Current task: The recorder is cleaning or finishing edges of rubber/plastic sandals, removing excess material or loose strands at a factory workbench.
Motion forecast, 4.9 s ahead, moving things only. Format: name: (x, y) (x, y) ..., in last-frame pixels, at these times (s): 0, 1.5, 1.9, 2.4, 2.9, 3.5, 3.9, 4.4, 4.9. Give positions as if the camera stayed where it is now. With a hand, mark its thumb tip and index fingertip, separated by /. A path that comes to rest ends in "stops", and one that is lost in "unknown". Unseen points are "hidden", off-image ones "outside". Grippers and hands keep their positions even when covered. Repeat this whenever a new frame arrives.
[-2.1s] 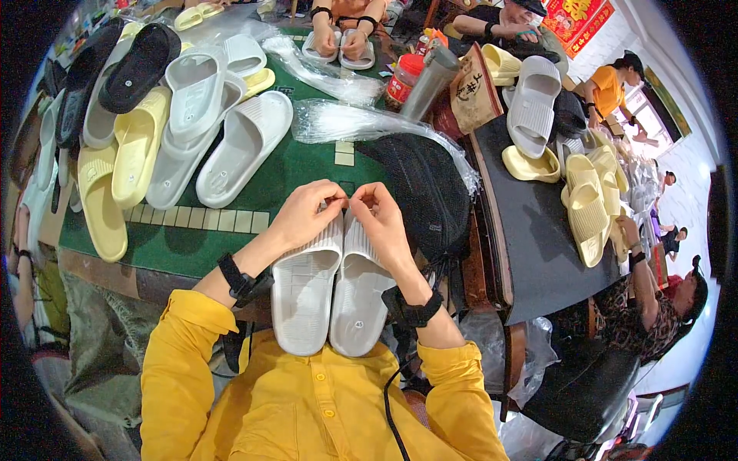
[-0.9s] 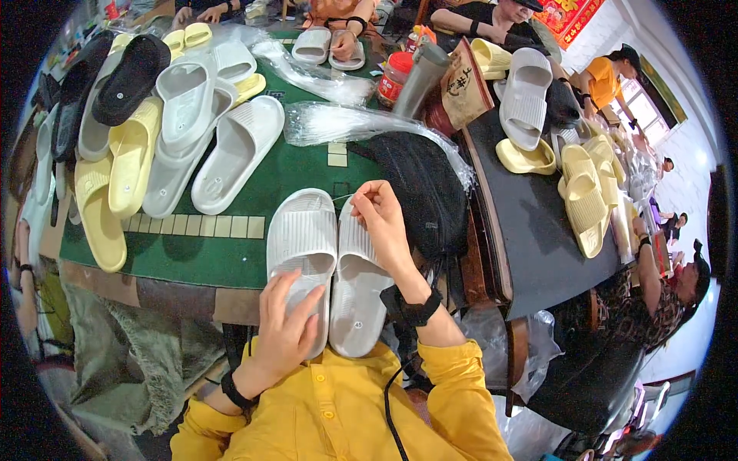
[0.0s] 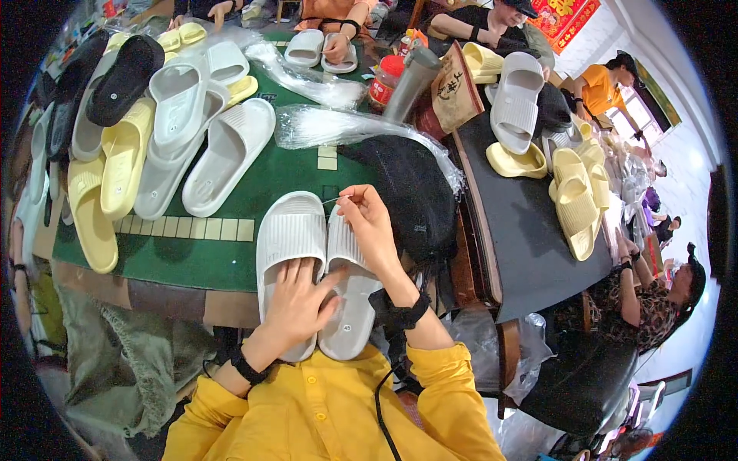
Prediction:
light gray slide sandal, left foot: (291, 259) (291, 259) (293, 262) (292, 261) (294, 259) (296, 262) (298, 261) (276, 264) (143, 247)
light gray slide sandal, right foot: (352, 284) (356, 272) (356, 275) (355, 274) (356, 274) (356, 274) (357, 272) (345, 262) (195, 230)
yellow slide sandal, left foot: (578, 217) (578, 217) (567, 212) (544, 231) (512, 259) (508, 259) (509, 247) (442, 254) (322, 248)
yellow slide sandal, right foot: (570, 171) (570, 171) (570, 172) (562, 215) (547, 237) (543, 237) (540, 234) (469, 244) (377, 275)
thin clear plastic tie: (331, 201) (330, 197) (330, 197) (330, 197) (330, 197) (330, 197) (333, 197) (302, 180) hidden
left hand: (335, 300)/(340, 272) (333, 303)/(337, 273) (334, 305)/(338, 275) (335, 303)/(338, 272) (336, 303)/(340, 273) (339, 302)/(342, 263) (344, 302)/(341, 261) (325, 304)/(313, 260) (190, 294)/(157, 266)
right hand: (344, 201)/(344, 196) (576, 224)/(586, 215) (567, 225)/(569, 222) (556, 247)/(555, 235) (543, 265)/(539, 259) (530, 259)/(530, 245) (530, 261)/(529, 249) (474, 268)/(473, 244) (362, 267)/(359, 238)

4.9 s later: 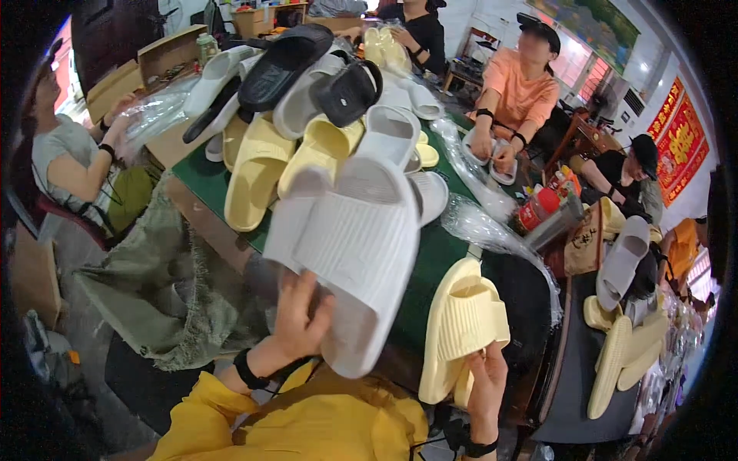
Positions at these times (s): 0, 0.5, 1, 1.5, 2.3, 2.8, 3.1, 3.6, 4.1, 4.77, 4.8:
light gray slide sandal, left foot: (294, 236) (164, 235) (148, 195) (189, 59) (302, 104) (297, 115) (294, 125) (240, 109) (230, 94) (252, 162) (252, 162)
light gray slide sandal, right foot: (367, 259) (202, 209) (191, 177) (253, 62) (374, 99) (374, 99) (374, 99) (326, 101) (310, 109) (302, 158) (302, 158)
yellow slide sandal, left foot: (459, 326) (413, 319) (414, 319) (416, 321) (410, 312) stops
yellow slide sandal, right foot: (479, 363) (458, 332) (461, 335) (463, 337) (460, 328) stops
thin clear plastic tie: hidden hidden hidden hidden hidden (331, 53) (331, 53) (284, 59) (273, 46) (292, 82) (292, 82)
gray slide sandal: (429, 196) (429, 196) (429, 196) (429, 196) (429, 196) (402, 221) (404, 222) (364, 209) (359, 191) stops
pale yellow slide sandal: (319, 150) (319, 150) (319, 150) (319, 150) (319, 150) (319, 150) (299, 200) (250, 185) (232, 175) hidden hidden
dark yellow slide sandal: (257, 173) (257, 173) (257, 173) (257, 173) (257, 173) (257, 173) (257, 173) (215, 167) (200, 155) (197, 164) (197, 164)
pale gray slide sandal: (389, 133) (389, 133) (389, 133) (389, 133) (389, 133) (389, 133) (389, 133) (357, 138) (346, 132) (372, 115) (372, 115)
black slide sandal: (348, 92) (348, 92) (348, 92) (348, 92) (348, 92) (348, 92) (348, 92) (286, 106) (273, 106) (302, 86) (302, 86)
left hand: (323, 301)/(310, 264) (187, 222)/(172, 202) (175, 189)/(163, 170) (230, 71)/(217, 42) (312, 104)/(325, 84) (333, 226)/(350, 193) (351, 223)/(367, 206) (294, 215)/(303, 197) (281, 199)/(285, 182) (259, 204)/(265, 199) (259, 203)/(266, 197)
right hand: (468, 353)/(474, 330) (434, 351)/(446, 322) (433, 353)/(447, 324) (433, 355)/(447, 325) (445, 328)/(436, 285) (431, 215)/(438, 203) (427, 219)/(434, 203) (399, 222)/(404, 195) (385, 234)/(385, 202) (425, 330)/(420, 296) (427, 331)/(424, 296)

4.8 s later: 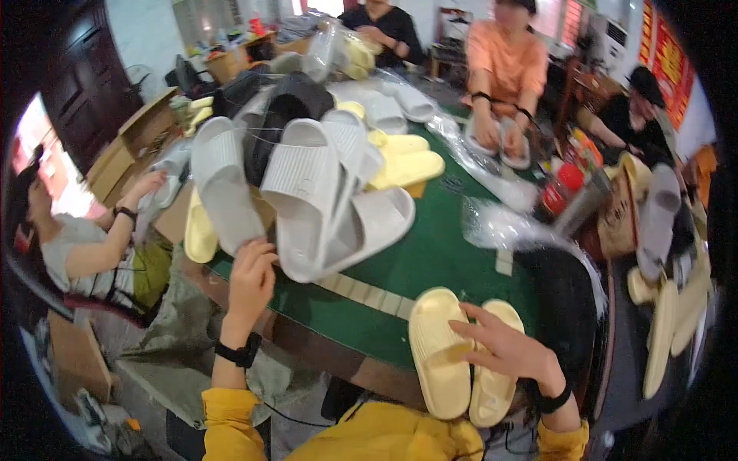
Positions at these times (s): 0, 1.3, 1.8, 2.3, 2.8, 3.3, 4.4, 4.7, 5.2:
yellow slide sandal, left foot: (439, 352) (440, 353) (446, 355) (448, 355) (446, 356) (447, 355) (456, 359) stops
thin clear plastic tie: hidden hidden hidden hidden (606, 311) (568, 420) (474, 427) (467, 441) (425, 432)
left hand: (268, 266)/(273, 259) (413, 361)/(431, 328) (421, 365)/(436, 330) (422, 365)/(436, 332) (415, 363)/(435, 333) (417, 363)/(434, 331) (444, 430)/(454, 417) (423, 418)/(423, 415) (399, 441)/(386, 438)
right hand: (464, 360)/(455, 324) (490, 384)/(508, 346) (571, 349)/(576, 333) (600, 307)/(604, 305) (615, 321)/(609, 322) (568, 446)/(566, 446) outside outside (472, 428)/(472, 415)

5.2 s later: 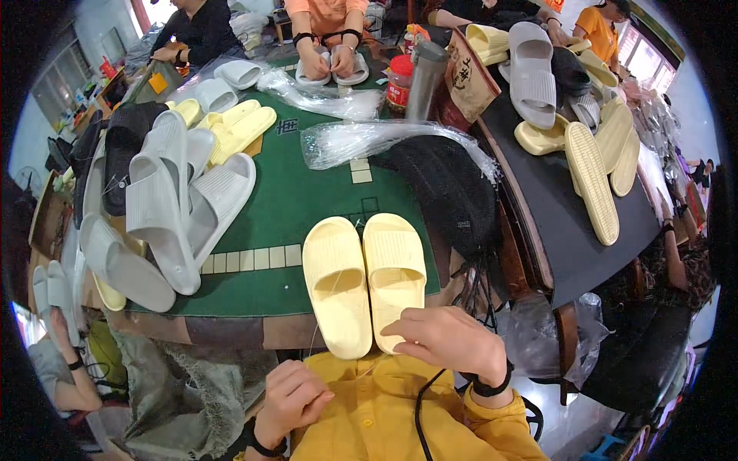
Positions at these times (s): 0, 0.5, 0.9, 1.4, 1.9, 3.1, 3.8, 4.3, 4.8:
yellow slide sandal, right foot: (395, 280) (395, 280) (395, 280) (394, 278) (395, 281) (406, 296) stops
thin clear plastic tie: (352, 372) (360, 370) (374, 332) (374, 302) (354, 241) (354, 222) (348, 224) (343, 232) (348, 220)
left hand: (335, 390)/(319, 392) (334, 380)/(329, 377) (344, 354)/(339, 351) (361, 313)/(356, 308) (368, 302)/(356, 299) (378, 302)/(369, 292) (378, 302)/(368, 291) (334, 262)/(341, 249) (347, 225)/(350, 222)
right hand: (398, 350)/(393, 336) (395, 318)/(396, 316) (409, 302)/(407, 296) (404, 306)/(400, 279) (416, 228)/(411, 218) (358, 217)/(358, 212) (353, 217)/(344, 212) (349, 227)/(349, 223) (355, 220)/(353, 217)

